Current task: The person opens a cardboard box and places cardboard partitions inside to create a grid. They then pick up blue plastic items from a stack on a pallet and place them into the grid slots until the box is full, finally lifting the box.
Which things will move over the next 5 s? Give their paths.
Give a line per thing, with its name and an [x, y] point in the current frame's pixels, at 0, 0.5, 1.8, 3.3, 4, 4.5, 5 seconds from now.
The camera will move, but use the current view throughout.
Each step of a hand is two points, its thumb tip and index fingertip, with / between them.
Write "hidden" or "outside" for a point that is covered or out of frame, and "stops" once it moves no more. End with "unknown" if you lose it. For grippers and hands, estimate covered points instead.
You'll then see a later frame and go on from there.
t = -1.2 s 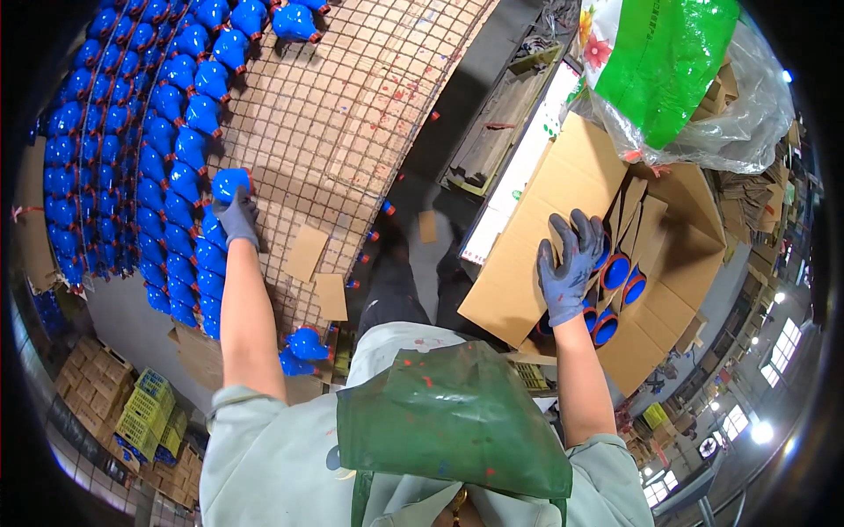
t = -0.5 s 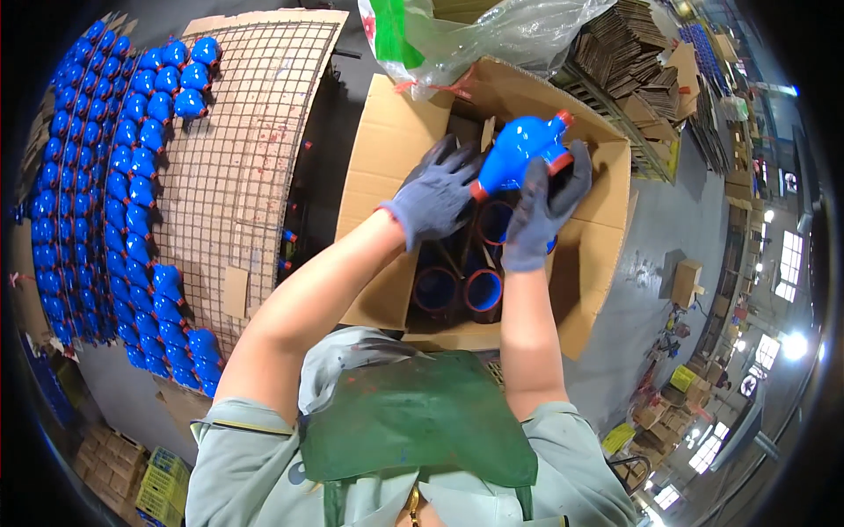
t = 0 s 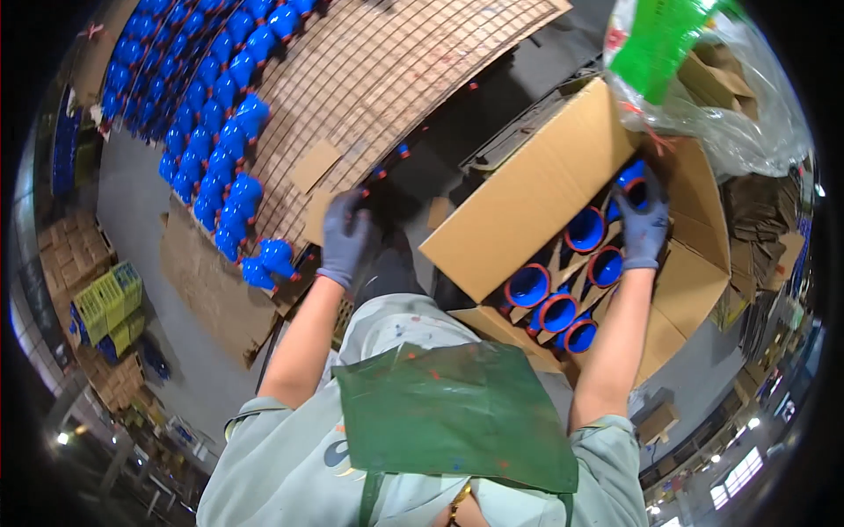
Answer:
blue plastic item with red rim: [633, 186] [630, 191] [630, 191] [630, 191] [630, 191] [619, 183] [611, 171]
blue plastic item with red rim: [276, 257] [280, 247] [650, 231] [650, 231] [650, 231] [642, 224] [636, 211]
left hand: [363, 220]/[353, 201] [274, 237]/[278, 235] [351, 222]/[334, 206] [591, 298]/[619, 280] [655, 111]/[656, 103] [606, 88]/[619, 95] [616, 103]/[625, 116]
right hand: [616, 184]/[643, 163] [606, 181]/[622, 157] [578, 214]/[599, 185] [635, 238]/[660, 223] [518, 393]/[531, 402] [540, 391]/[551, 373] [573, 359]/[577, 353]

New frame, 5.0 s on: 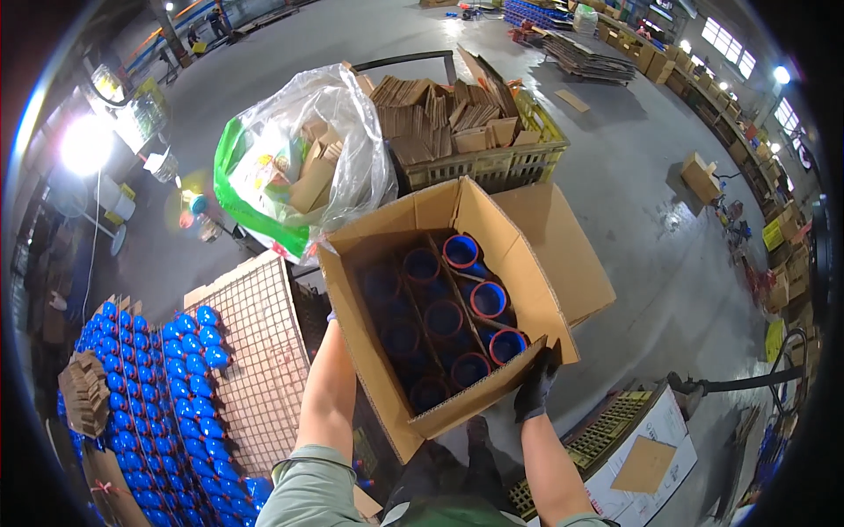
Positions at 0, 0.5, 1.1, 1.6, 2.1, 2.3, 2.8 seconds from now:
open cardboard box with partitions: [446, 314] [419, 359] [409, 422] [482, 403] [462, 347] [463, 372] [445, 469]
blue plastic item with red rim: [381, 283] [349, 356] [372, 469] [446, 475] hidden hidden hidden
blue plastic item with red rim: [422, 265] [380, 318] [359, 426] [429, 434] hidden hidden hidden
left hand: [335, 260]/[349, 253] [291, 348]/[303, 338] [327, 468]/[339, 464] [385, 437]/[399, 435] [400, 446]/[413, 440] [432, 474]/[442, 464] [490, 514]/[490, 499]
right hand: [547, 350]/[552, 339] [535, 342]/[532, 339] [482, 319]/[482, 310] [504, 292]/[499, 297] [471, 264]/[469, 274] [444, 273]/[443, 283] [361, 440]/[368, 443]

